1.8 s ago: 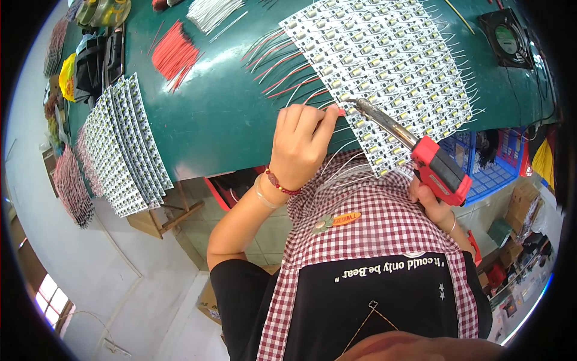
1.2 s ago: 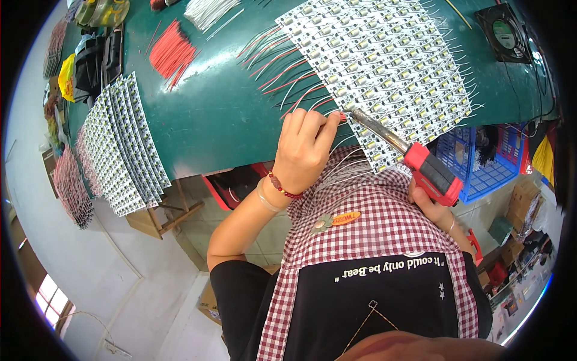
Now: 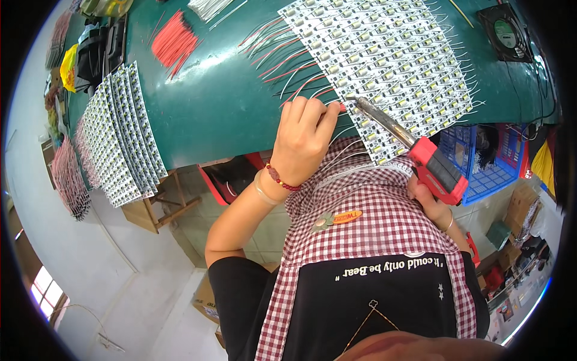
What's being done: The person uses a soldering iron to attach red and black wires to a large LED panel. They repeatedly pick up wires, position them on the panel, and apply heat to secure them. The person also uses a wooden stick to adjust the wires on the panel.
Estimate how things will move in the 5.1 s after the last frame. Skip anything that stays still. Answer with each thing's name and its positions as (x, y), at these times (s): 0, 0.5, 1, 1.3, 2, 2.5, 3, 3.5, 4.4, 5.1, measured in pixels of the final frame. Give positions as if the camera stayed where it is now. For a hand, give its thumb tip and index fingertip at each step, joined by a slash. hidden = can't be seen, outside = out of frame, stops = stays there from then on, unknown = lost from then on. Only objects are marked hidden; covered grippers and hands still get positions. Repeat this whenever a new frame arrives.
red soldering gun: (426, 154) (431, 159) (423, 164) (423, 166) (428, 163) (432, 167) (426, 168) (429, 169) (427, 175) (425, 174)
small bunch of red wires: (341, 107) (347, 113) (346, 117) (346, 116) (346, 116) (350, 122) (351, 123) (350, 122) (355, 135) (354, 133)
left hand: (325, 116)/(336, 105) (328, 122)/(342, 112) (327, 127)/(342, 116) (328, 127)/(343, 116) (328, 125)/(342, 115) (332, 131)/(344, 120) (333, 133)/(345, 123) (331, 133)/(344, 122) (341, 146)/(349, 133) (339, 143)/(349, 131)
right hand: (410, 189)/(408, 180) (417, 192)/(413, 188) (413, 194)/(413, 193) (410, 200)/(411, 192) (412, 197)/(411, 191) (416, 199)/(412, 195) (414, 200)/(414, 192) (415, 201)/(415, 197) (416, 205)/(420, 201) (417, 204)/(420, 198)

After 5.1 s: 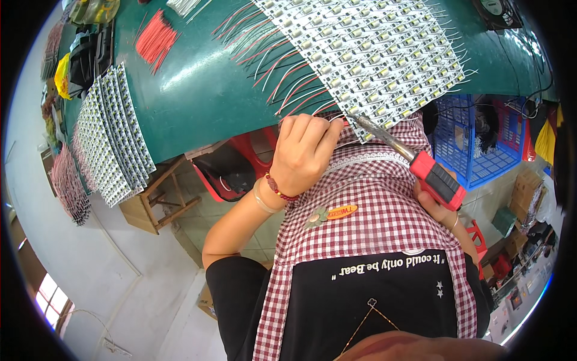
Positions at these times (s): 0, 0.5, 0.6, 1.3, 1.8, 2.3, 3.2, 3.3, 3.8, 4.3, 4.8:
red soldering gun: (424, 166) (431, 164) (431, 165) (428, 162) (423, 160) (425, 160) (430, 156) (430, 157) (435, 161) (428, 161) (430, 163)

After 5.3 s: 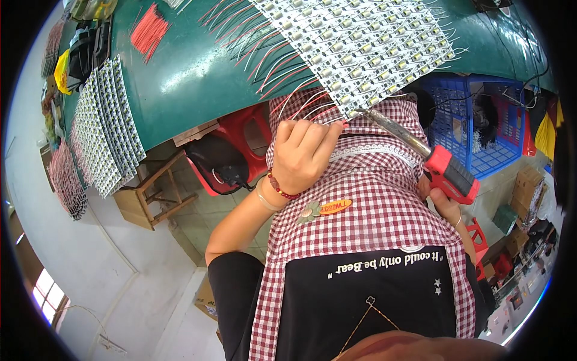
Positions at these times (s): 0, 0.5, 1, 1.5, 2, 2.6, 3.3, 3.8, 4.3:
red soldering gun: (438, 162) (458, 144) (491, 106) (497, 99) (521, 122) (510, 95) (513, 100) (512, 101) hidden
small bunch of red wires: (343, 125) (324, 134) (186, 70) (149, 34) hidden hidden hidden hidden hidden
left hand: (324, 135)/(337, 126) (303, 142)/(317, 132) (186, 77)/(187, 73) (185, 21)/(182, 16) outside outside outside outside outside
right hand: (428, 193)/(422, 179) (452, 177)/(440, 144) (486, 134)/(466, 103) (495, 119)/(477, 93) (512, 149)/(502, 118) (507, 117)/(491, 93) (510, 122)/(494, 98) (510, 121)/(494, 98) unknown

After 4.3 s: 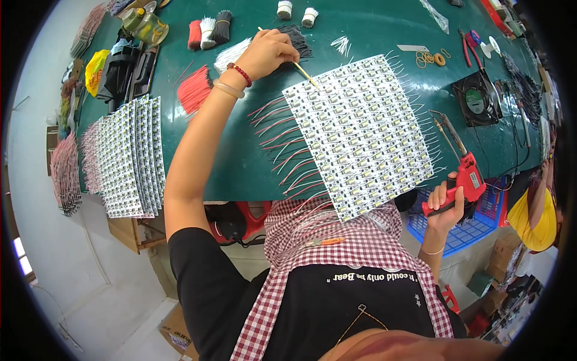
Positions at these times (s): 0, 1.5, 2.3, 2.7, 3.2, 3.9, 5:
thin wooden stick: (290, 59) (317, 79) (295, 94) (301, 82) (311, 94) (332, 110) (340, 137)
left hand: (293, 58)/(295, 61) (314, 81)/(321, 86) (298, 94)/(301, 95) (295, 84)/(300, 85) (309, 94)/(313, 95) (328, 113)/(333, 116) (334, 132)/(338, 137)

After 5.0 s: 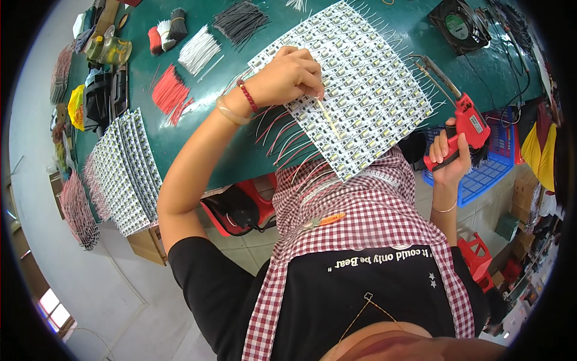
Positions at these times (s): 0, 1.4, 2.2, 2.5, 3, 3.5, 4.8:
red soldering gun: hidden (464, 119) (463, 118) (464, 118) (470, 116) (479, 121) (464, 114)
thin wooden stick: (316, 97) (317, 98) (346, 125) (336, 137) (310, 77) outside hidden
left hand: (313, 93)/(318, 98) (310, 98)/(319, 101) (334, 122)/(347, 129) (325, 132)/(336, 140) (293, 74)/(305, 76) outside (344, 187)/(351, 167)

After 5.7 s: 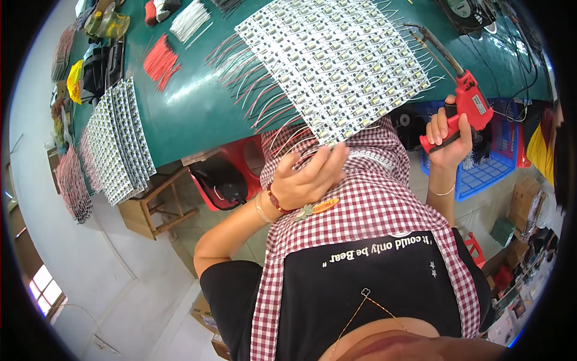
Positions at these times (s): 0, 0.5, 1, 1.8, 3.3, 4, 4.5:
left hand: (340, 166)/(340, 145) (337, 160)/(331, 134) (342, 161)/(324, 124) (337, 147)/(314, 107) (322, 129)/(300, 88) (316, 118)/(295, 76) (298, 101)/(288, 77)

